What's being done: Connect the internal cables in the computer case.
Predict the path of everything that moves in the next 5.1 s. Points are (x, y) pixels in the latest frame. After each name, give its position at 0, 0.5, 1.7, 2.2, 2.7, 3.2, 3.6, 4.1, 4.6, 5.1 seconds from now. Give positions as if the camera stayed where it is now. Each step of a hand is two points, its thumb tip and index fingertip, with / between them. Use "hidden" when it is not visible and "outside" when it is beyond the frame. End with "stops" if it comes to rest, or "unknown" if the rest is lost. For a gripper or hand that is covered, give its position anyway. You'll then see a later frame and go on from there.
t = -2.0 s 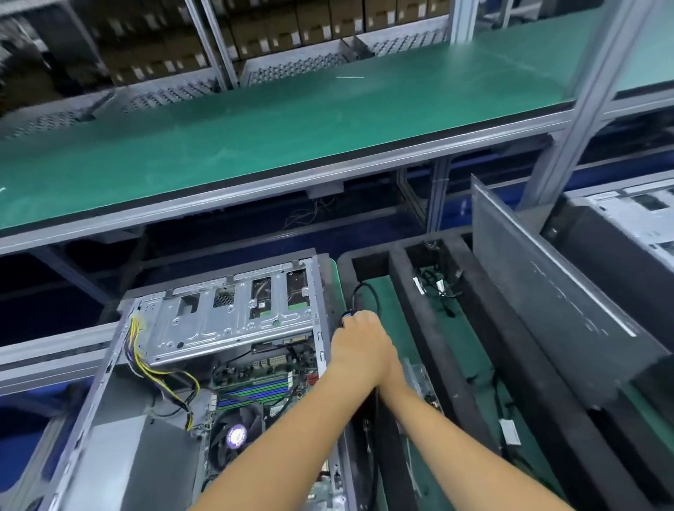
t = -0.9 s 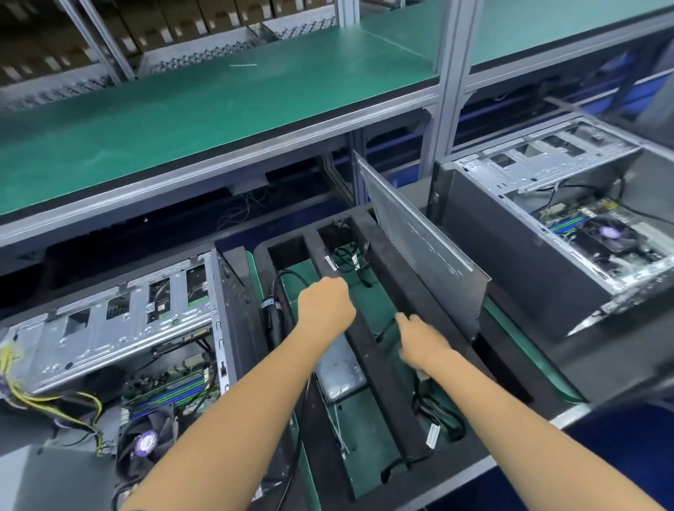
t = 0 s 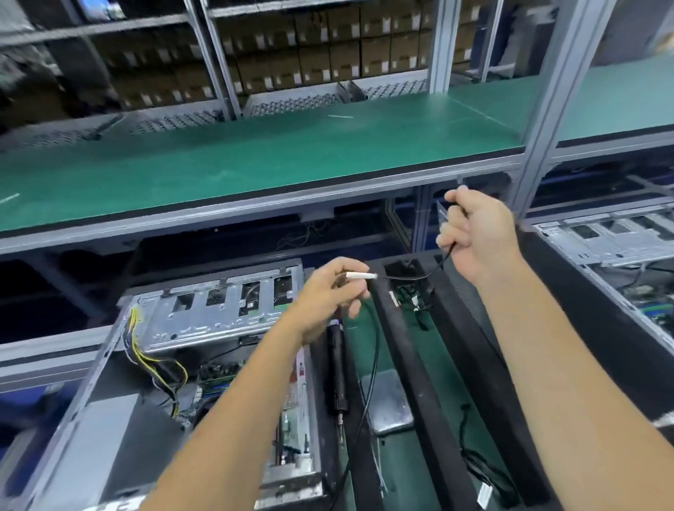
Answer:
short black SATA data cable with white tag: (416, 277) (228, 365) (274, 367) (261, 365) (265, 400) (267, 385) (269, 386) (273, 390) (277, 389) (286, 390)
left hand: (365, 284)/(369, 275) (210, 291)/(213, 284) (248, 366)/(249, 371) (260, 352)/(270, 329) (268, 347)/(271, 363) (266, 337)/(270, 351) (266, 334)/(271, 348) (269, 342)/(275, 352) (271, 339)/(277, 351) (275, 340)/(280, 347)
right hand: (455, 190)/(449, 197) (252, 305)/(238, 301) (266, 332)/(255, 317) (257, 338)/(250, 332) (280, 326)/(265, 317) (280, 326)/(264, 317) (279, 325)/(263, 317) (280, 328)/(268, 320) (278, 328)/(268, 321) (282, 330)/(269, 326)

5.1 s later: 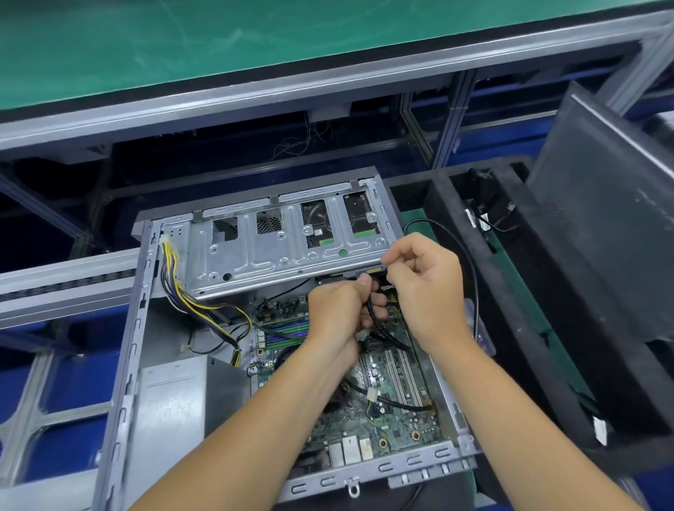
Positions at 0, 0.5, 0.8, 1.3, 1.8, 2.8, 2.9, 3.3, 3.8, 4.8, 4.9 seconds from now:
short black SATA data cable with white tag: (398, 341) (391, 339) (392, 339) (398, 334) (411, 356) (411, 352) (409, 349) (398, 340) (395, 339) (379, 342) (379, 344)
left hand: (369, 278)/(378, 288) (343, 318)/(337, 301) (341, 322)/(340, 319) (368, 332)/(356, 321) (348, 345)/(361, 342) (368, 322)/(371, 325) (368, 321)/(370, 319) (368, 310)/(380, 305) (354, 310)/(355, 313) (355, 311)/(375, 306) (353, 308)/(376, 304)
right hand: (393, 269)/(383, 266) (393, 267)/(384, 266) (394, 267)/(385, 264) (391, 268)/(382, 266) (392, 267)/(383, 264) (387, 255)/(377, 255) (393, 226)/(383, 229) (379, 225)/(368, 231) (382, 221)/(377, 229) stops

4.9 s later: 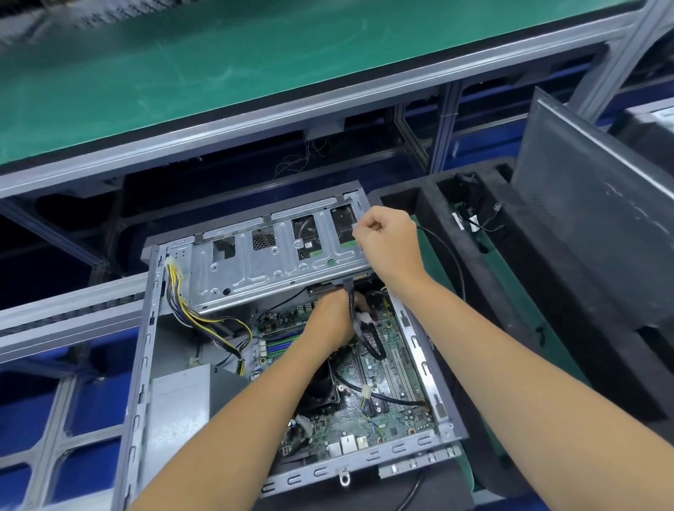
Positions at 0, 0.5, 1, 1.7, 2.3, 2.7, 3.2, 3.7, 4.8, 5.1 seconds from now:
left hand: (347, 313)/(368, 308) (352, 316)/(367, 313) (355, 312)/(369, 315) (353, 316)/(365, 317) (355, 313)/(368, 311) (350, 315)/(366, 315) (352, 314)/(364, 316) (348, 308)/(354, 310) (354, 320)/(355, 316) (356, 332)/(353, 320)

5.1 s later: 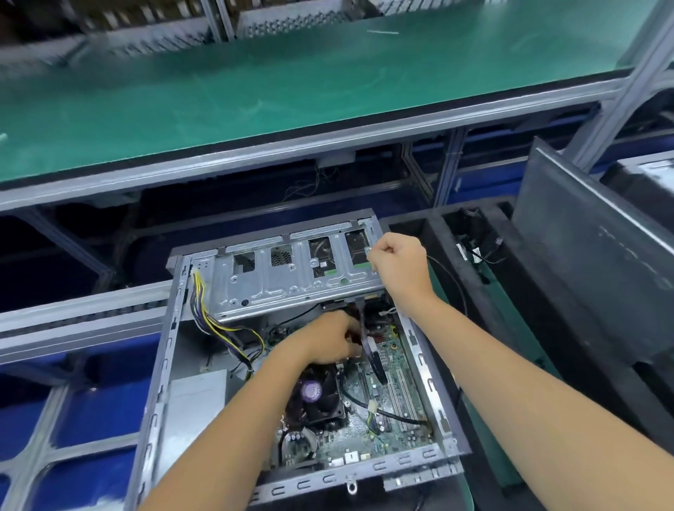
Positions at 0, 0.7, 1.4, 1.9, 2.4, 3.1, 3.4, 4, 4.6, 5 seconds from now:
long black SATA power cable with white tag: hidden (616, 435) (577, 430) (587, 353) (492, 173) (235, 260) (264, 303) (347, 358) (335, 357) (334, 350)
left hand: (363, 349)/(360, 339) (489, 289)/(482, 300) (554, 350)/(550, 360) (561, 280)/(566, 290) (429, 117)/(439, 121) (262, 150)/(286, 157) (314, 224)/(316, 228) (370, 303)/(377, 307) (350, 275)/(360, 270) (353, 271)/(358, 263)
right hand: (377, 255)/(377, 264) (540, 266)/(528, 269) (549, 376)/(542, 370) (567, 294)/(573, 297) (435, 152)/(426, 175) (215, 321)/(190, 303) (286, 335)/(283, 336) (372, 258)/(363, 266) (364, 259)/(352, 258) (364, 259)/(357, 261)

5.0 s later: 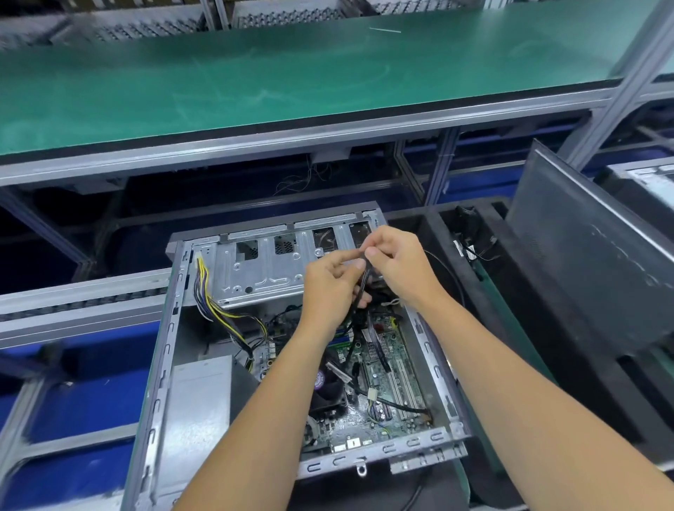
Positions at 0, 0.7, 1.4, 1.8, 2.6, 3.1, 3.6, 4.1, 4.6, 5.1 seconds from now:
long black SATA power cable with white tag: (354, 332) (362, 322) (377, 327) (377, 324) (379, 324) (375, 324) (372, 328) (356, 339) (346, 342) (327, 330)
left hand: (362, 260)/(368, 252) (356, 272)/(366, 267) (367, 301)/(372, 300) (365, 303)/(377, 298) (359, 301)/(368, 304) (370, 291)/(369, 293) (366, 291)/(368, 290) (309, 321)/(307, 303) (351, 346)/(338, 330) (329, 344)/(312, 335)
right hand: (373, 249)/(365, 251) (367, 258)/(361, 260) (381, 232)/(376, 241) (382, 223)/(373, 230) (381, 224)/(376, 233) stops

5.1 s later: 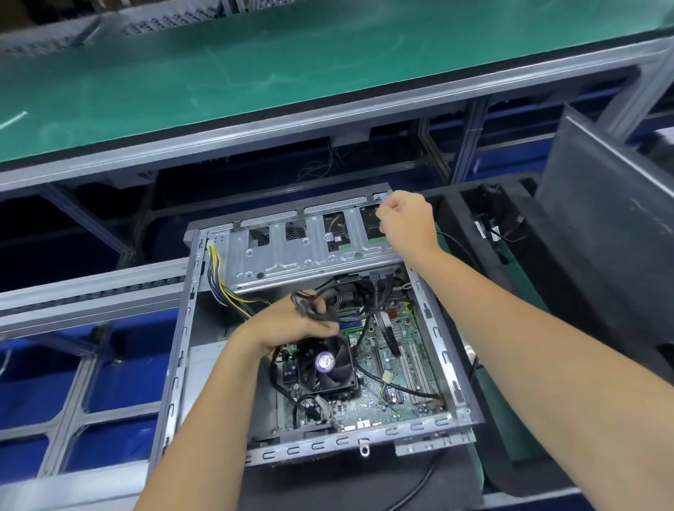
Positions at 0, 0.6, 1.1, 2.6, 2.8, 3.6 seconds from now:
long black SATA power cable with white tag: (335, 314) (340, 304) (348, 298) (342, 302) (338, 308) (338, 306)
left hand: (337, 328)/(321, 319) (329, 339)/(346, 267) (332, 308)/(339, 258) (353, 297)/(343, 310) (320, 327)/(348, 323) (316, 309)/(316, 312)

